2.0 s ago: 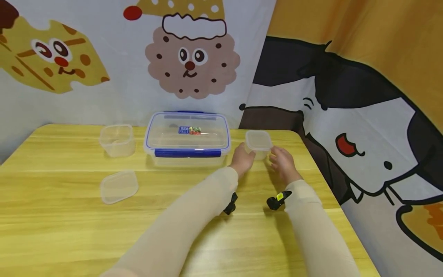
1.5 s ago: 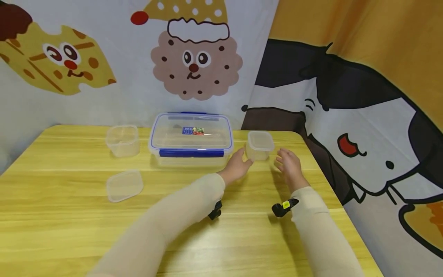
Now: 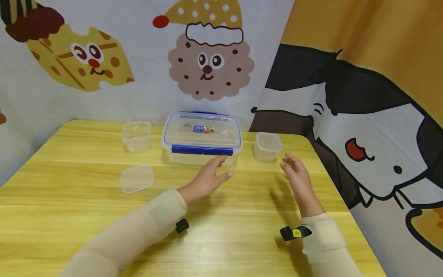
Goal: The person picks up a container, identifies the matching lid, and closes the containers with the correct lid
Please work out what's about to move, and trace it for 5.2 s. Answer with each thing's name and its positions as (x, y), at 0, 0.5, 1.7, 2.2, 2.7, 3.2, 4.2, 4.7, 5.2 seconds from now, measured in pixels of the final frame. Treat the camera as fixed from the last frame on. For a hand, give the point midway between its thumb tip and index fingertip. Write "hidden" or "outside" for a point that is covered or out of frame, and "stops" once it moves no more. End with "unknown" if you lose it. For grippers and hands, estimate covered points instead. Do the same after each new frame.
left hand: (231, 163) (208, 163) (167, 164) (157, 163) (146, 161) (136, 155) (121, 143) (117, 140) (113, 137)
right hand: (286, 158) (279, 163) (255, 165) (243, 161) (233, 157) (221, 148) (187, 135) (176, 132) (163, 131)

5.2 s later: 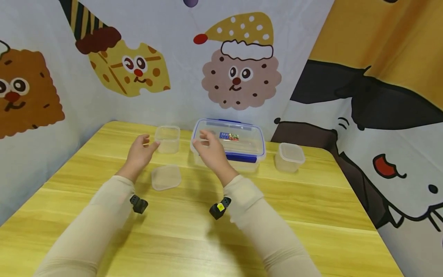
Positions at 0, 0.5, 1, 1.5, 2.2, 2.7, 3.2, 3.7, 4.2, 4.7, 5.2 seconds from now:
small clear plastic container: (167, 138) (167, 138) (167, 138) (167, 138) (167, 139) (167, 140) (165, 140) (164, 136) (167, 130) (173, 125) (176, 126)
left hand: (152, 137) (152, 137) (154, 137) (153, 138) (156, 138) (151, 139) (150, 140) (149, 134) (155, 130) (161, 126) (165, 128)
right hand: (197, 134) (187, 136) (183, 139) (178, 144) (181, 146) (181, 148) (181, 149) (179, 146) (177, 137) (184, 129) (190, 130)

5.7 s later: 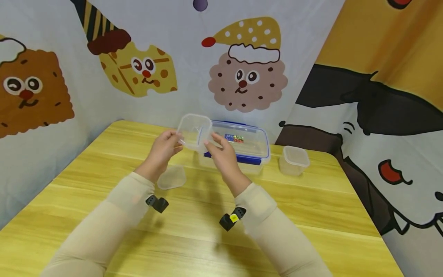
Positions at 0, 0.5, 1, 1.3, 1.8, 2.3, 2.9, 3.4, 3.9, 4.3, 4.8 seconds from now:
small clear plastic container: (194, 132) (204, 138) (214, 144) (217, 149) (224, 159) (227, 168) (232, 174) (234, 178) (234, 180) (235, 183) (235, 184)
left hand: (182, 135) (192, 139) (201, 144) (205, 150) (212, 161) (216, 169) (221, 174) (222, 178) (223, 179) (224, 181) (224, 183)
right hand: (209, 137) (219, 142) (230, 147) (233, 153) (239, 165) (243, 172) (247, 177) (249, 181) (250, 182) stops

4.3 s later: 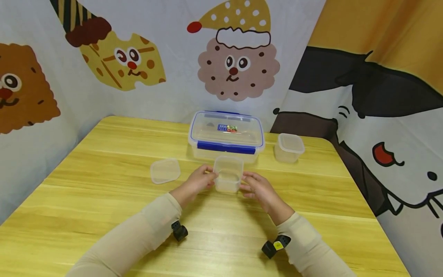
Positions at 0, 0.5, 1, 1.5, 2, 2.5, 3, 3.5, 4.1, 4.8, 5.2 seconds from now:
left hand: (217, 174) (217, 176) (218, 176) (220, 176) (220, 176) (220, 177) (220, 177) (216, 176) (203, 173) (175, 157) (165, 157)

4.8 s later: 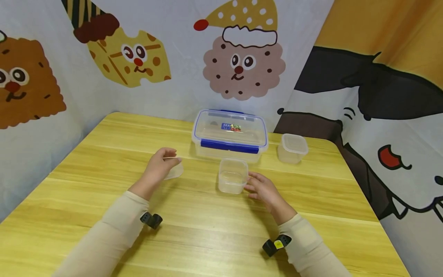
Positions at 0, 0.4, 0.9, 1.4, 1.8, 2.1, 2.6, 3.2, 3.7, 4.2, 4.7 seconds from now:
left hand: (179, 155) (169, 154) (164, 153) (164, 154) (165, 159) (165, 161) (165, 162) (166, 164) stops

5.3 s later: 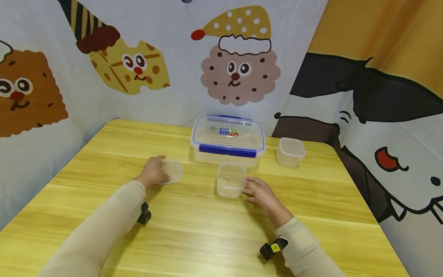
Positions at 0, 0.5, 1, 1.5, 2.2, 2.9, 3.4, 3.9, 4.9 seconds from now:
small translucent square lid: (170, 172) (172, 173) (175, 173) (176, 172) (181, 166) (189, 163) (199, 159) (209, 156) (224, 162)
left hand: (167, 168) (168, 167) (170, 167) (171, 165) (177, 161) (185, 159) (194, 157) (205, 155) (219, 163)
right hand: (246, 180) (246, 180) (246, 180) (246, 180) (246, 179) (255, 177) (255, 170) (247, 164) (236, 159)

